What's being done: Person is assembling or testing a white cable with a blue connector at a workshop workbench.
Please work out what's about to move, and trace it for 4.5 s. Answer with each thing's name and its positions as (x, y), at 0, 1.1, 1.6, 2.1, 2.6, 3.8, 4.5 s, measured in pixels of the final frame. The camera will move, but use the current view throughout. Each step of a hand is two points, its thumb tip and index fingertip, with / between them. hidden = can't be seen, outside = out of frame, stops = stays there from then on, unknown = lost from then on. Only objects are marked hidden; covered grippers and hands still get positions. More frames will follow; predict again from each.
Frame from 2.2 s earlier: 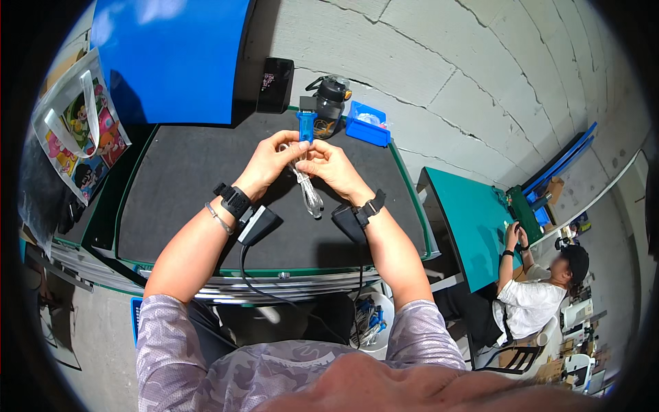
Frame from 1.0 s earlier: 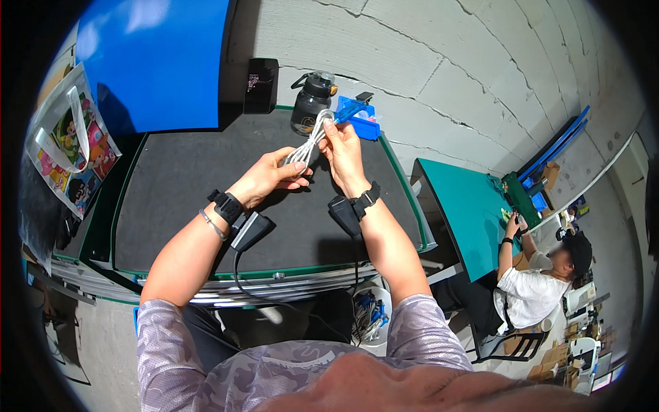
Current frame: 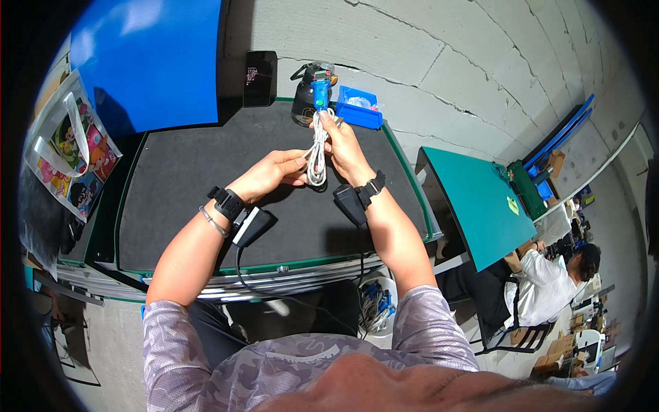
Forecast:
coiled white cable with blue connector: (319, 139) (312, 144) (312, 147) (311, 146) (303, 143) (299, 132) (314, 155)
left hand: (306, 157)/(318, 158) (307, 161)/(320, 159) (306, 188)/(313, 163) (313, 180)/(320, 163) (316, 161)/(315, 163) (289, 149)/(281, 150) (302, 170)/(296, 171)
right hand: (325, 113)/(314, 129) (313, 121)/(311, 128) (302, 126)/(312, 125) (313, 120)/(313, 127) (314, 125)/(303, 126) (325, 112)/(315, 119) (364, 108)/(374, 106)

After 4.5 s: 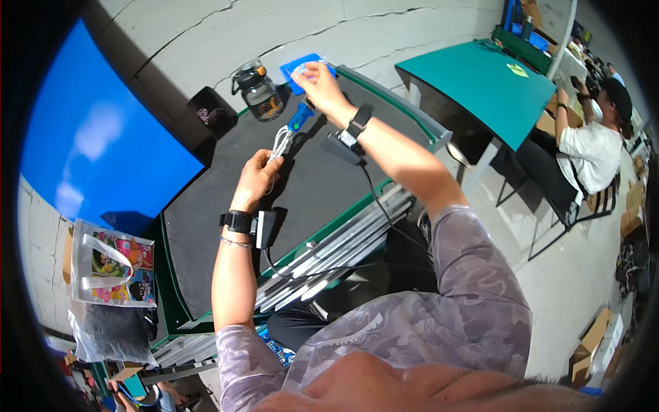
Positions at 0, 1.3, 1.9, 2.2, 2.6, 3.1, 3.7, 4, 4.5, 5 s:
coiled white cable with blue connector: (282, 140) (275, 156) (276, 154) (268, 151) (188, 273) (314, 400) hidden hidden hidden hidden
coiled white cable with blue connector: hidden hidden hidden hidden hidden (475, 226) (505, 169) (497, 89) (259, 165) (252, 148)
left hand: (281, 159)/(278, 162) (269, 165)/(264, 177) (268, 161)/(266, 173) (260, 164)/(265, 171) (191, 289)/(201, 284) (318, 405)/(326, 403) (283, 379)/(287, 377) (203, 327)/(199, 316) (243, 143)/(260, 133) (259, 159)/(253, 143)
right hand: (293, 75)/(305, 66) (418, 255)/(422, 252) (424, 243)/(426, 241) (453, 223)/(447, 227) (464, 239)/(460, 239) (477, 214)/(482, 226) (512, 160)/(510, 171) (520, 116)/(516, 114) (300, 200)/(291, 191) (256, 110)/(253, 126)

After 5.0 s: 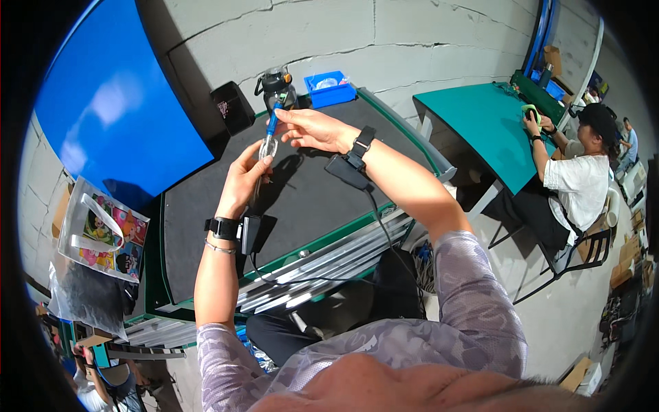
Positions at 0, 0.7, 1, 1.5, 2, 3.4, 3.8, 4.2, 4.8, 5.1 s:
coiled white cable with blue connector: (268, 149) (265, 159) (266, 160) (254, 155) (271, 154) (284, 137) (283, 143) (280, 148) (289, 147) (297, 152)
left hand: (272, 161)/(268, 145) (265, 159)/(270, 156) (259, 154)/(270, 155) (256, 155)/(258, 144) (275, 162)/(269, 143) (270, 157)/(273, 150) (273, 156)/(287, 158) (267, 151)/(287, 159) (276, 159)/(290, 171) (289, 173)/(307, 176)
right hand: (279, 113)/(273, 128) (481, 131)/(434, 210) (519, 163)/(492, 258) (313, 157)/(321, 186) (275, 138)/(267, 142) (288, 128)/(279, 128) (285, 136)/(278, 135) (283, 136)/(274, 140) (301, 108)/(285, 118) (301, 108)/(288, 122)

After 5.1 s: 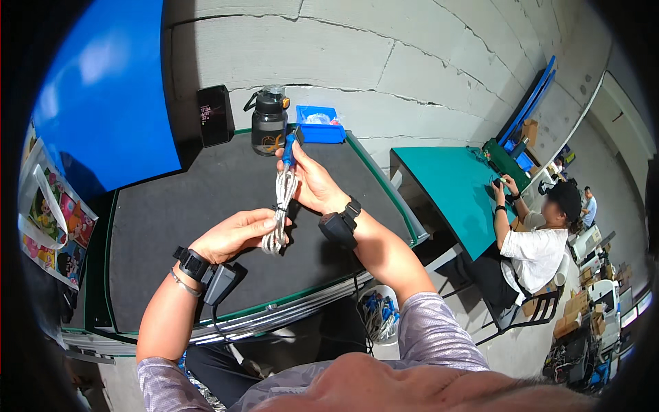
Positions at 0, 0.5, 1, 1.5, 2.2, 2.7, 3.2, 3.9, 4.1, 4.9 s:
coiled white cable with blue connector: (284, 194) (267, 187) (275, 193) (258, 211) (246, 199) (248, 195) (249, 200) (247, 201) (248, 200) (253, 203)
left hand: (274, 218)/(290, 223) (273, 217)/(266, 220) (275, 228)/(276, 219) (267, 201)/(272, 212) (261, 191)/(262, 198) (263, 192)/(259, 199) (267, 200)/(264, 209) (264, 196)/(256, 207) (268, 199)/(260, 210) (275, 203)/(269, 210)
right hand: (298, 143)/(279, 154) (314, 132)/(289, 144) (322, 131)/(295, 132) (299, 144)/(280, 149) (297, 141)/(282, 146) (302, 140)/(284, 137) (304, 141)/(287, 141) (295, 139)/(280, 145) (297, 138)/(283, 146) (304, 134)/(286, 146)

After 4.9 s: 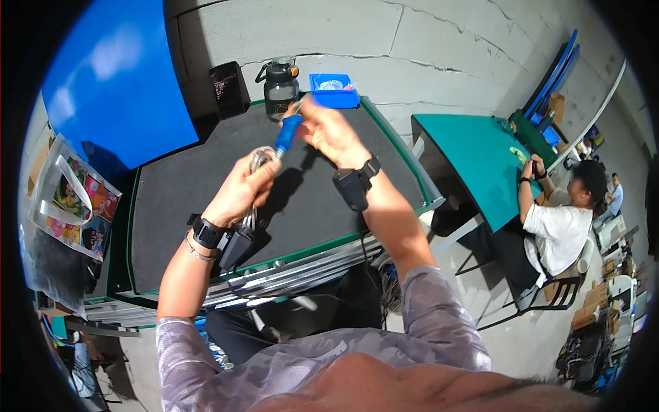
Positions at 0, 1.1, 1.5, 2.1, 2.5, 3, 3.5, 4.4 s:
left hand: (280, 162)/(275, 170) (269, 165)/(266, 165) (270, 167)/(270, 168) (271, 167)/(270, 170) (271, 167)/(270, 171) (269, 166)/(269, 171) (274, 171)/(270, 158) (263, 162)/(274, 158)
right hand: (309, 97)/(293, 110) (317, 106)/(293, 98) (317, 110)/(291, 101) (312, 113)/(293, 102) (310, 119)/(292, 109) (304, 121)/(289, 115) (310, 107)/(299, 115) (323, 101)/(315, 114)

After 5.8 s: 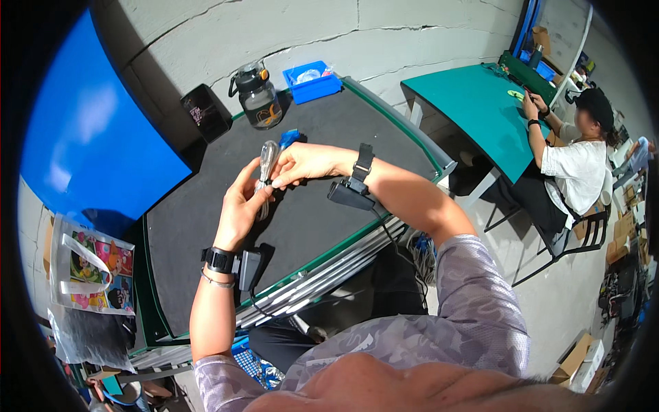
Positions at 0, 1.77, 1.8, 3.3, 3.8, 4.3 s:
coiled white cable with blue connector: (268, 170) (272, 152) (272, 152) (267, 157) (273, 155) (272, 152)
left hand: (272, 188)/(263, 159) (265, 181)/(257, 167) (265, 179)/(258, 166) (258, 183)/(252, 174) (257, 173)/(272, 174) (273, 188)/(263, 170)
right hand: (275, 185)/(275, 186) (280, 135)/(270, 139) (279, 135)/(269, 138) (277, 135)/(265, 144) (278, 126)/(269, 141) (278, 125)/(272, 140)

